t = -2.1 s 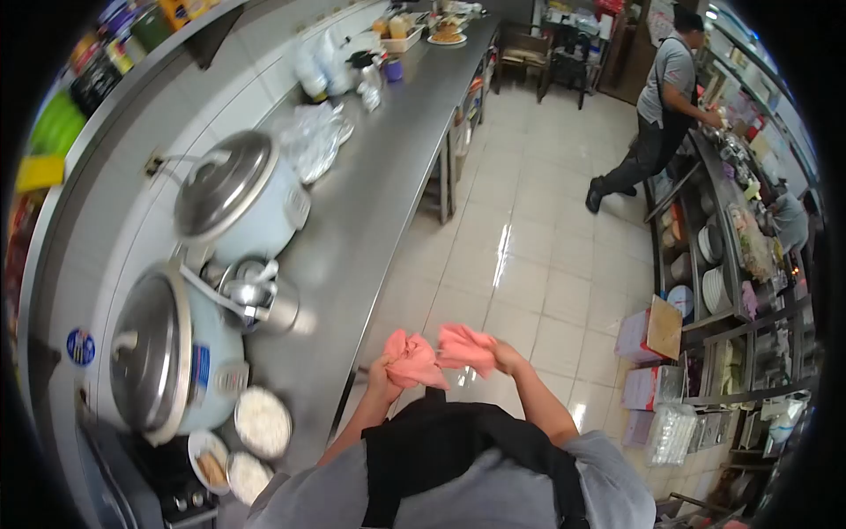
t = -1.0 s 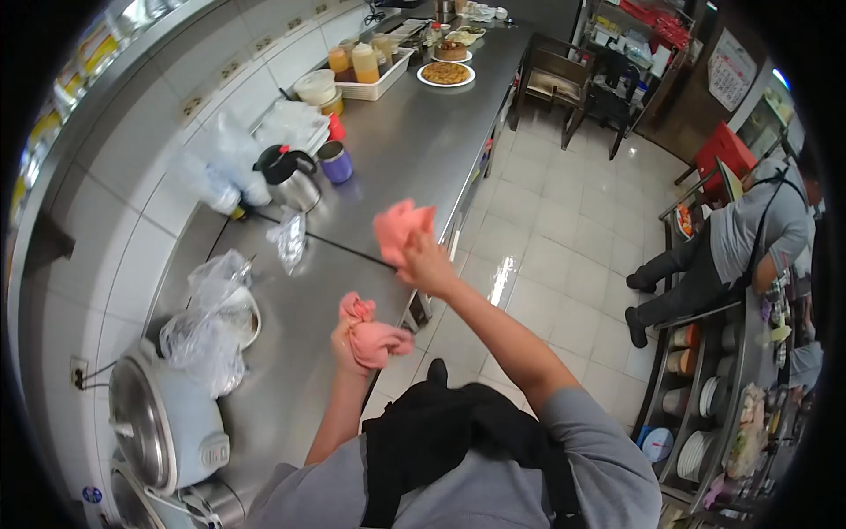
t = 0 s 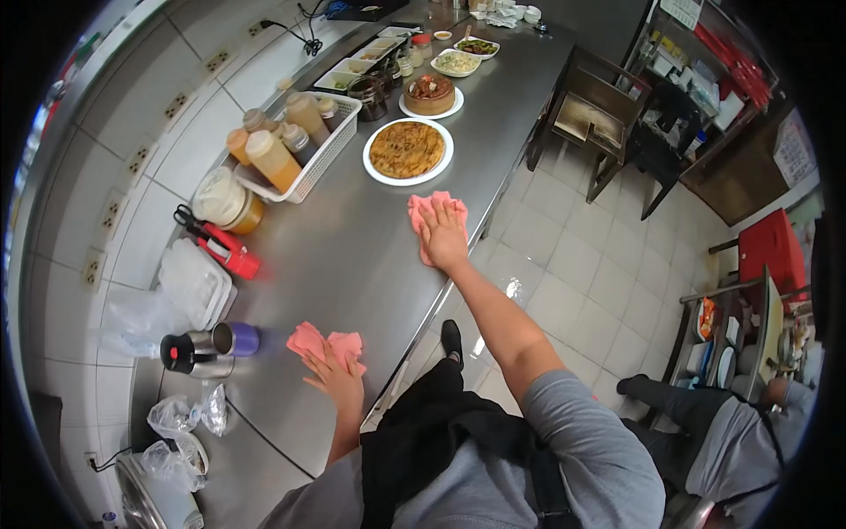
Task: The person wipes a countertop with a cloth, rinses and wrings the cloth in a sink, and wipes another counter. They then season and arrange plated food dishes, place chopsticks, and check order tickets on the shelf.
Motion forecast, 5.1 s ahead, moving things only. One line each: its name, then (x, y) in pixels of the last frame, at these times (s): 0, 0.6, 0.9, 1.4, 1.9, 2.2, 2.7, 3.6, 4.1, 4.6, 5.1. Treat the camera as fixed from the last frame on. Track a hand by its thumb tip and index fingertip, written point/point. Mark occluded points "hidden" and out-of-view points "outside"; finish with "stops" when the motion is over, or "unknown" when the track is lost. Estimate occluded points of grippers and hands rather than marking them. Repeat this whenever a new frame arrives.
pink cloth: (325, 346) (361, 224) (370, 226) (418, 229) (405, 204) (406, 205) (406, 205) (406, 205) (393, 194) (410, 217) (436, 201)
pink cloth: (436, 218) (505, 121) (490, 88) (528, 75) (486, 131) (495, 127) (494, 132) (482, 121) stops
white plate with golden omelette: (407, 151) (407, 151) (407, 151) (407, 151) (407, 151) (407, 151) (408, 156) (420, 179) (393, 162) stops
left hand: (351, 358)/(326, 342) (385, 234)/(375, 213) (394, 225)/(381, 213) (446, 221)/(430, 211) (394, 182)/(381, 173) (425, 175)/(416, 181) (426, 182)/(413, 189) (431, 208)/(420, 209) (394, 191)/(400, 197) (424, 207)/(416, 210) (452, 189)/(447, 190)
right hand: (423, 226)/(424, 207) (494, 116)/(494, 104) (482, 82)/(480, 74) (519, 70)/(520, 59) (489, 134)/(476, 124) (482, 129)/(472, 116) (476, 129)/(467, 123) (468, 123)/(461, 126) (431, 50)/(426, 50) (381, 60)/(380, 64) (390, 50)/(390, 57)

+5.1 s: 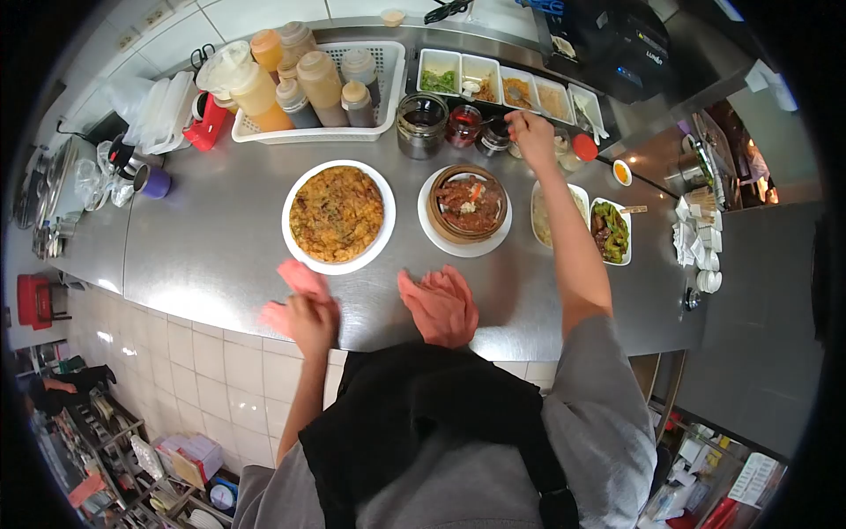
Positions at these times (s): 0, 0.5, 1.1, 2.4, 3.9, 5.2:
pink cloth: (299, 294) (393, 266) (395, 266) (300, 298) stops
pink cloth: (440, 305) (440, 305) (459, 300) (367, 299) stops
small metal spoon: (492, 120) (502, 125) (503, 126) (505, 130) (509, 131) (496, 170)
left hand: (317, 305)/(312, 301) (427, 282)/(437, 263) (430, 281)/(438, 264) (425, 298)/(431, 280) (435, 232)/(424, 222) (442, 216)/(430, 206)
right hand: (514, 115)/(507, 122) (512, 118)/(510, 118) (514, 119)/(512, 119) (517, 124)/(514, 121) (527, 123)/(519, 122) (531, 182)/(520, 173)

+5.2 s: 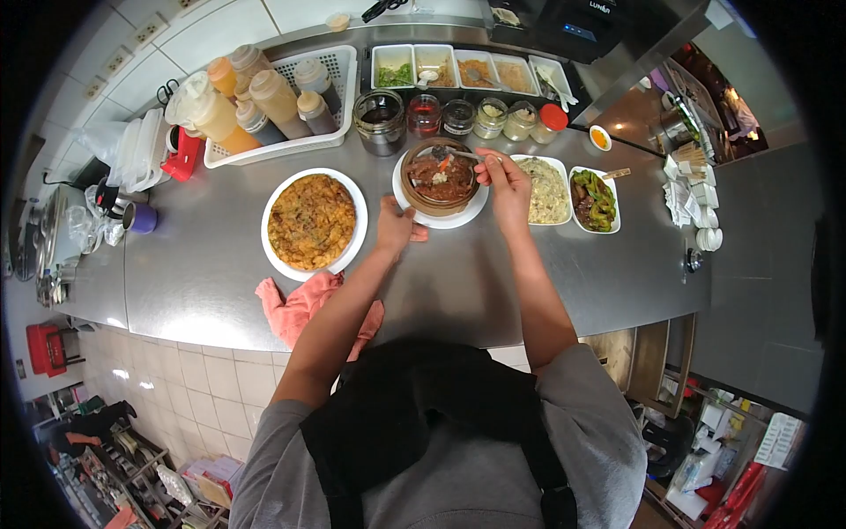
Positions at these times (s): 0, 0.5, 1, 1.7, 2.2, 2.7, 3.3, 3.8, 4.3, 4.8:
small metal spoon: (453, 153) (461, 156) (460, 157) (465, 182) (453, 188) (456, 178) (445, 174) (483, 117) hidden hidden
right hand: (491, 159)/(479, 152) (496, 164)/(485, 155) (498, 164)/(487, 156) (494, 203)/(487, 194) (484, 210)/(475, 199) (477, 193)/(469, 181) (466, 193)/(457, 178) (515, 124)/(503, 119) (438, 98)/(449, 96) (453, 93)/(455, 92)

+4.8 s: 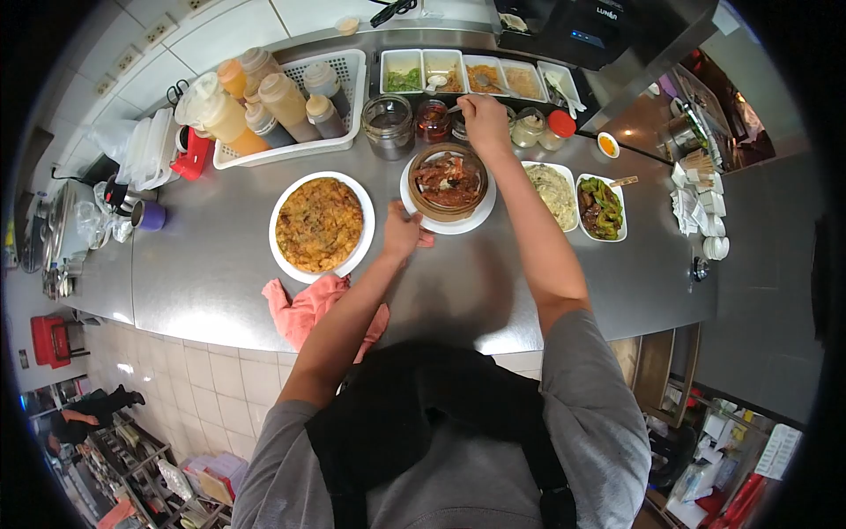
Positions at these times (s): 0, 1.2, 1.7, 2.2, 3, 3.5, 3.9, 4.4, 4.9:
metal spoon: (446, 114) (471, 169) (479, 159) (451, 107) hidden hidden hidden hidden hidden
squeeze bottle of dark sauce: (268, 128) (268, 128) (268, 128) (268, 128) (255, 108) (239, 110) (431, 87) (498, 212) (504, 206)
left hand: (420, 212)/(410, 205) (419, 213)/(409, 206) (419, 213)/(407, 206) (410, 227)/(397, 223) (411, 235)/(392, 213) (404, 232)/(394, 226) stops
right hand: (461, 99)/(463, 98) (515, 156)/(506, 158) (523, 153)/(516, 151) (473, 96)/(471, 99) (245, 138)/(265, 105) (230, 119)/(251, 74) (394, 52)/(414, 27) (488, 235)/(489, 195) (488, 226)/(491, 189)

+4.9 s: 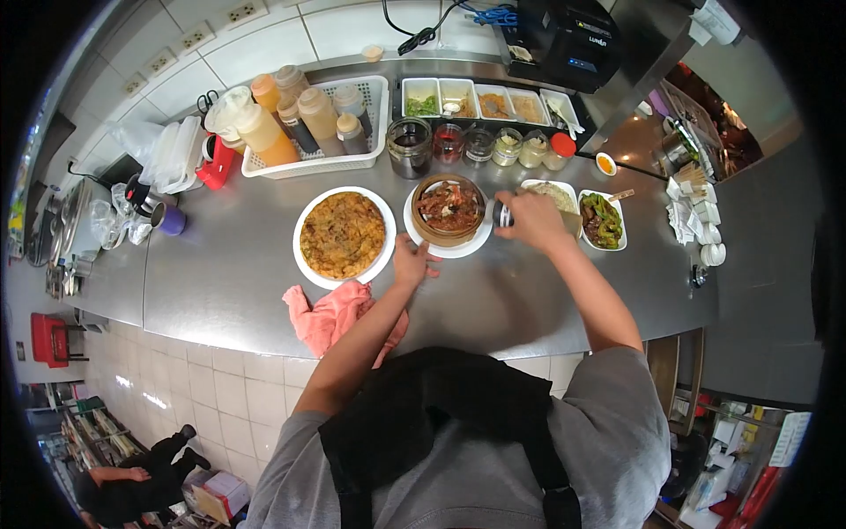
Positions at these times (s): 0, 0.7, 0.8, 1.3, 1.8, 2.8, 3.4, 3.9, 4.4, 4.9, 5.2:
bamboo steamer of meat on white plate: (448, 212) (448, 212) (448, 212) (450, 213) (474, 252) (515, 296) (514, 294) (533, 293) (521, 280) (525, 278) (529, 277)
squeeze bottle of dark sauce: (516, 214) (347, 181) (290, 152) (294, 135) (306, 136) (306, 136) (306, 136) (306, 136) hidden hidden hidden
left hand: (426, 241)/(413, 236) (381, 189)/(342, 174) (324, 153)/(283, 147) (312, 145)/(273, 135) (380, 217)/(371, 200) (479, 322)/(469, 311) (482, 319)/(477, 309) (506, 320)/(496, 310) (513, 315)/(500, 305) (519, 318)/(507, 308) (518, 318)/(509, 309)
right hand: (502, 232)/(504, 199) (479, 212)/(488, 185) (497, 230)/(506, 216) (478, 240)/(488, 233) (503, 273)/(509, 262) (546, 304)/(546, 290) (570, 372)/(562, 373) (580, 364)/(575, 365) (610, 333)/(595, 331) (592, 331)/(573, 331) (564, 342)/(560, 345)

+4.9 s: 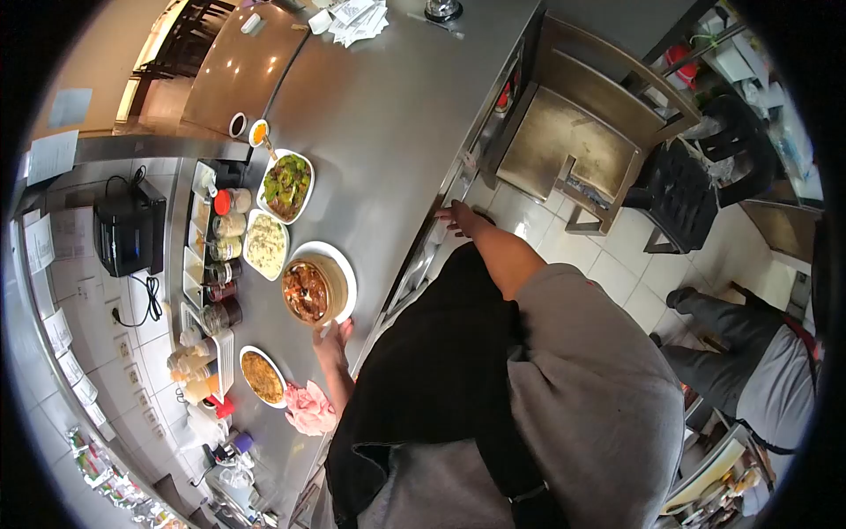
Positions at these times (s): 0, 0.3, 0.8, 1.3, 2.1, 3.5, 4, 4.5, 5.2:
bamboo steamer of meat on white plate: (316, 287) (315, 285) (317, 284) (317, 284) (332, 260) (347, 216) (351, 200) (353, 198) (372, 114)
wooden clothespin: hidden hidden hidden hidden hidden hidden (458, 19) (367, 144) (396, 68)
left hand: (332, 321)/(325, 322) (333, 322)/(326, 321) (331, 320)/(333, 321) (332, 320)/(330, 321) (345, 299)/(340, 300) (362, 253)/(352, 260) (367, 238)/(360, 246) (368, 238)/(359, 243) (327, 207)/(341, 212)
right hand: (442, 197)/(438, 212) (450, 224)/(457, 225) (436, 227)/(423, 229) (438, 229)/(426, 230) (449, 218)/(434, 221) (492, 102)/(487, 107) (484, 10)/(466, 11) (367, 129)/(372, 134) (407, 96)/(410, 94)

